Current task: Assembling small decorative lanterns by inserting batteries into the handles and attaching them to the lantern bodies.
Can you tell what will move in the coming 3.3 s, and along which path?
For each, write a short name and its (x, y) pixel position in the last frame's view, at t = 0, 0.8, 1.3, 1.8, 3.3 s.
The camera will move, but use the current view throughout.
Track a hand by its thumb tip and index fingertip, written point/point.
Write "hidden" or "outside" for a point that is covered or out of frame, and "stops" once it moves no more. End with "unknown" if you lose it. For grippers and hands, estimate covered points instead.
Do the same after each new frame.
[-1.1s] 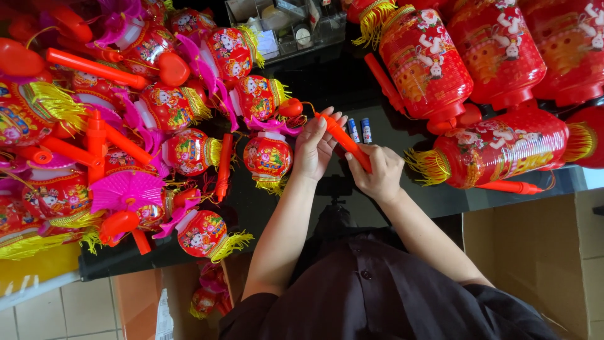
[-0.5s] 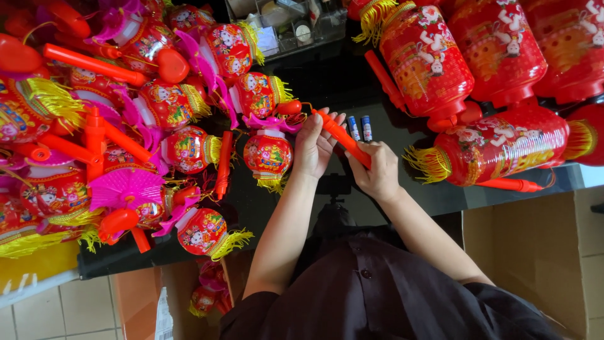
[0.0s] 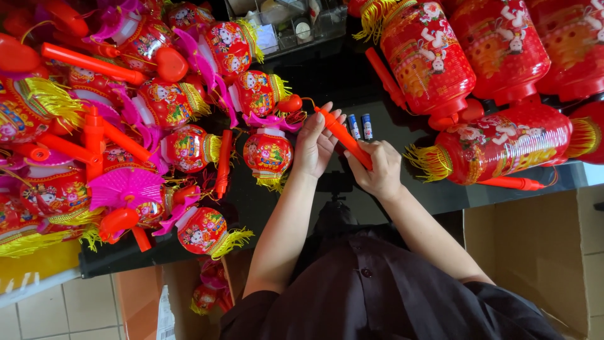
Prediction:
right hand: (350, 151)/(361, 146) (345, 154)/(361, 138) (348, 153)/(357, 142) (347, 154)/(363, 150) (363, 143)/(360, 153)

